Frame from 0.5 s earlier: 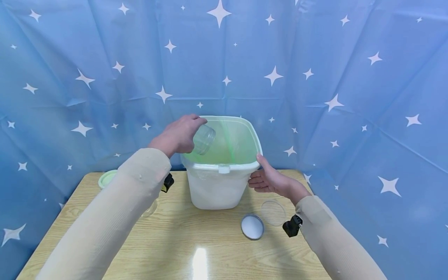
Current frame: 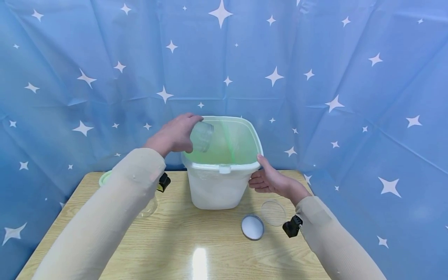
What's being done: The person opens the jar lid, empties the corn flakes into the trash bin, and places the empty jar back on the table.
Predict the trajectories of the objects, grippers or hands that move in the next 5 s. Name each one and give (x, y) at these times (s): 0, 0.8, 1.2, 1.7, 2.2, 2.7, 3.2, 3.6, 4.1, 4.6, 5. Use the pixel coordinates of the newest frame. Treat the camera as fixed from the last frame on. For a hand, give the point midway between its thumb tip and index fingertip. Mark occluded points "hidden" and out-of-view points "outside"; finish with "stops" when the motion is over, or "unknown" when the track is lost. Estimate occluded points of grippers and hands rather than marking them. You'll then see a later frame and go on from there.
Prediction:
small clear plastic jar: (200, 136) (186, 131) (174, 129) (157, 136) (147, 153) (152, 171) (157, 182) (165, 196) (169, 206) (171, 210) (171, 210)
left hand: (200, 132) (189, 130) (177, 131) (162, 138) (154, 155) (158, 170) (164, 182) (172, 197) (175, 207) (175, 211) (172, 213)

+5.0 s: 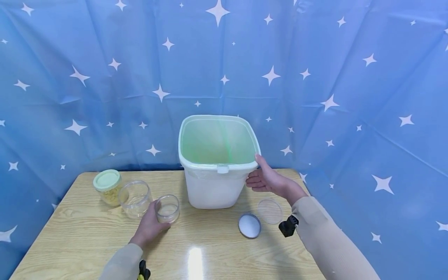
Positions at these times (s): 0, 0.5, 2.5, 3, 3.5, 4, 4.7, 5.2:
glass jar of corn flakes: (111, 191) (111, 191) (113, 191) (113, 188) (112, 185) (112, 184) (107, 194) (93, 198)
pale green jar lid: (106, 180) (106, 180) (108, 180) (108, 180) (107, 179) (108, 179) (100, 188) (86, 191)
left hand: (169, 213) (167, 217) (113, 204) (116, 197) (116, 196) (117, 193) (111, 198) (99, 201)

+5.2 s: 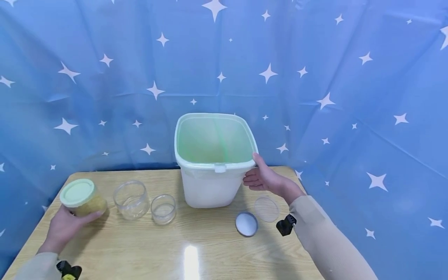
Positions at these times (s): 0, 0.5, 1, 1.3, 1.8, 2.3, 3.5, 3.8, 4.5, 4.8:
glass jar of corn flakes: (86, 201) (87, 194) (115, 191) (132, 198) (156, 209) (170, 221) (193, 227) (197, 226) stops
pale green jar lid: (78, 193) (77, 185) (106, 182) (127, 187) (154, 199) (173, 212) (204, 218) (210, 216) (216, 215) (217, 215)
left hand: (92, 202) (98, 192) (126, 195) (143, 200) (164, 212) (179, 223) (199, 233) (201, 231) (205, 230) (206, 230)

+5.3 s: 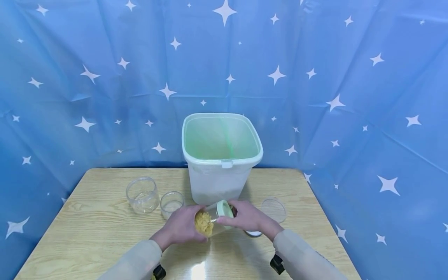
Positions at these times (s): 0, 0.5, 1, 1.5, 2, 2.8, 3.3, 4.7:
right hand: (226, 219) (226, 216) (227, 218) (226, 210) (225, 206) (225, 208) (220, 212) (223, 215)

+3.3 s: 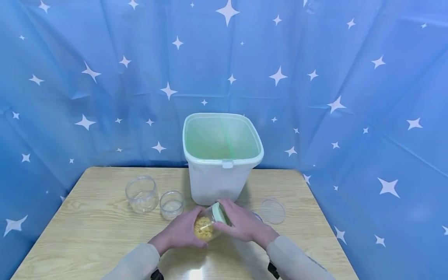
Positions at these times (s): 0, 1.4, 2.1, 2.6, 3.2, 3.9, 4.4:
pale green jar lid: (220, 215) (220, 216) (220, 215) (221, 216) (234, 208) (237, 221) (229, 222)
left hand: (213, 231) (209, 228) (209, 227) (208, 227) (205, 227) stops
right hand: (220, 212) (223, 215) (219, 217) (221, 218) (234, 210) (239, 221) (232, 224)

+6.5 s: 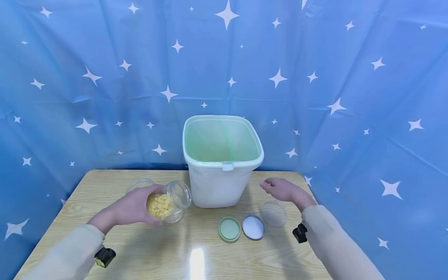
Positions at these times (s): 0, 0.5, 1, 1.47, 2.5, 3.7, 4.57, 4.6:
glass jar of corn flakes: (168, 202) (152, 182) (148, 163) (156, 150) (176, 131) (189, 129) (196, 131) (196, 131)
left hand: (171, 207) (156, 188) (152, 170) (158, 154) (175, 137) (184, 130) (188, 131) (188, 131)
right hand: (267, 183) (271, 166) (263, 162) (259, 163) stops

